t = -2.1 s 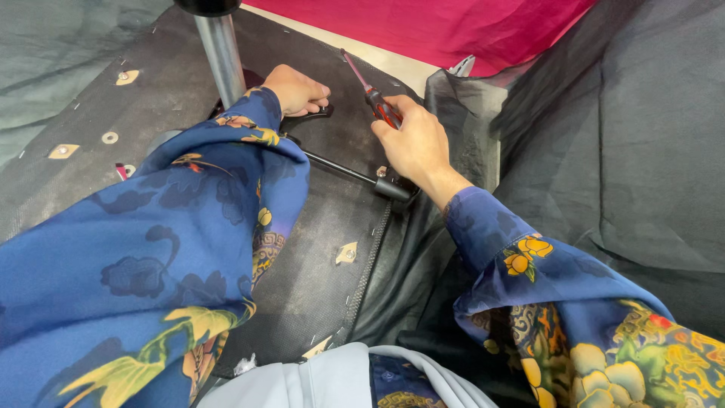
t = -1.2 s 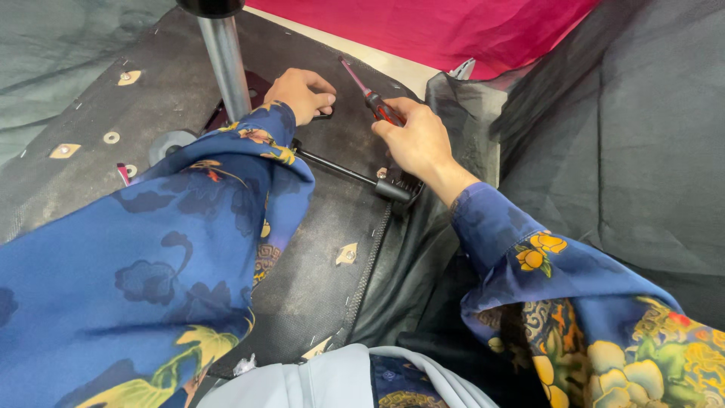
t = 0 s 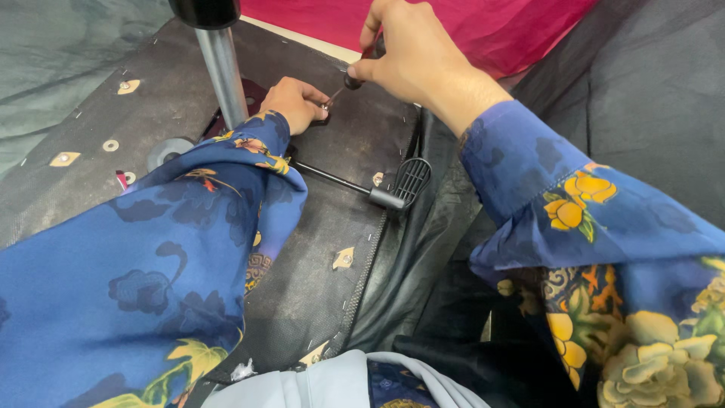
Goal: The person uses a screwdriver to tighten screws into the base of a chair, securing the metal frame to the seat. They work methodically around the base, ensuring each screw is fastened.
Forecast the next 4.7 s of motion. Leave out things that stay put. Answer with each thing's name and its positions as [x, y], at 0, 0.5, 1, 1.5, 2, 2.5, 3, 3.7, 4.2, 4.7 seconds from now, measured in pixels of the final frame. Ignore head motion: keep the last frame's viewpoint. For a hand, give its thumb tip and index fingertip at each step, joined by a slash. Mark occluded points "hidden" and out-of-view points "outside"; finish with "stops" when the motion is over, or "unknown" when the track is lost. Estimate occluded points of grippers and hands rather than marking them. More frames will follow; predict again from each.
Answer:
red and black screwdriver: [356, 77] [345, 62] [343, 54] [341, 56] [342, 48] [335, 41] [335, 40] [331, 41] [328, 42] [336, 44]
left hand: [323, 115]/[325, 103] [321, 120]/[326, 108] [331, 144]/[316, 124] [334, 154]/[324, 145] [338, 152]/[326, 149] [350, 168]/[322, 153] stops
right hand: [356, 71]/[374, 47] [351, 41]/[358, 28] [350, 0]/outside outside outside outside outside outside outside outside

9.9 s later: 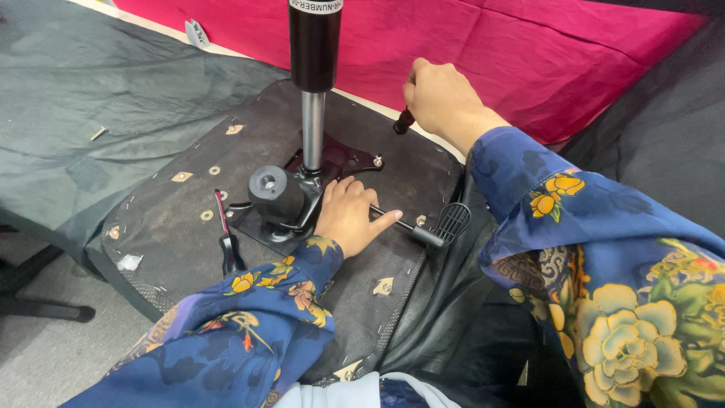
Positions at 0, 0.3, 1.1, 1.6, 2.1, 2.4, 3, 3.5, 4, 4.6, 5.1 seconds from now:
right hand: [409, 88]/[415, 82] [410, 90]/[411, 73] [405, 103]/[409, 74] [393, 106]/[396, 73] [395, 104]/[405, 81] [398, 98]/[399, 73] [397, 90]/[402, 76] [398, 93]/[407, 76] [398, 91]/[404, 75] [401, 95]/[407, 78] [403, 98]/[409, 76]

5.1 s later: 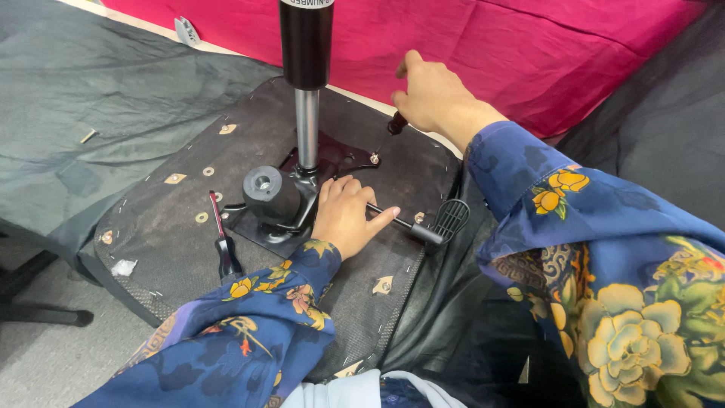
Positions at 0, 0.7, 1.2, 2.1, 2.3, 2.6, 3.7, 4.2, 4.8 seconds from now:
right hand: [400, 94]/[406, 72] [390, 107]/[402, 69] [395, 102]/[402, 70] [400, 98]/[402, 76] [391, 91]/[394, 78] [395, 93]/[397, 68] [392, 101]/[399, 71] [403, 105]/[406, 73] [395, 97]/[398, 76]

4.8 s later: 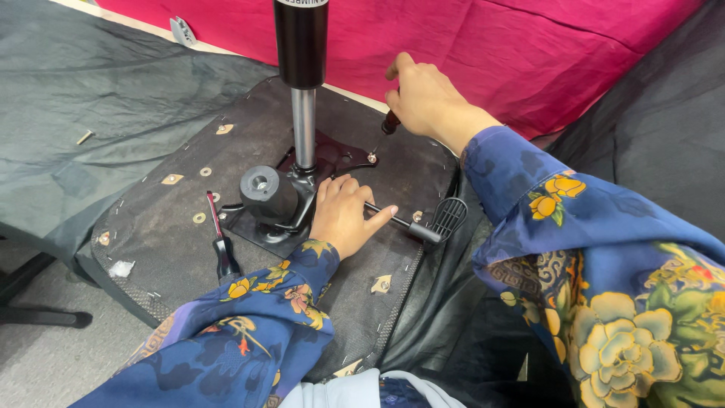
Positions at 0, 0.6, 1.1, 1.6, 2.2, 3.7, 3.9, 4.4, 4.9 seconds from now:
right hand: [393, 95]/[396, 73] [395, 88]/[402, 67] [394, 94]/[398, 74] [395, 96]/[405, 64] [390, 102]/[399, 73] [396, 101]/[396, 67] [397, 94]/[399, 74] [391, 100]/[389, 79] [387, 99]/[383, 84]

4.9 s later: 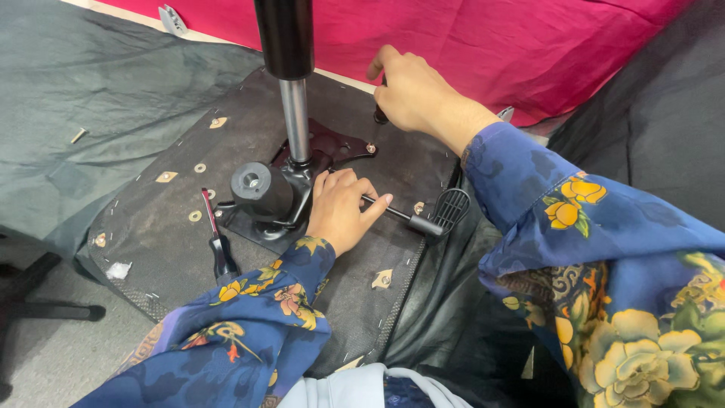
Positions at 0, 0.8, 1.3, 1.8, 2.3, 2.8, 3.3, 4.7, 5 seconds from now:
right hand: [382, 85]/[377, 68] [392, 81]/[404, 78] [393, 86]/[399, 75] [396, 84]/[404, 72] [401, 90]/[406, 64] [395, 94]/[398, 65] [396, 95]/[401, 64] [389, 95]/[400, 64] [386, 88]/[390, 61]

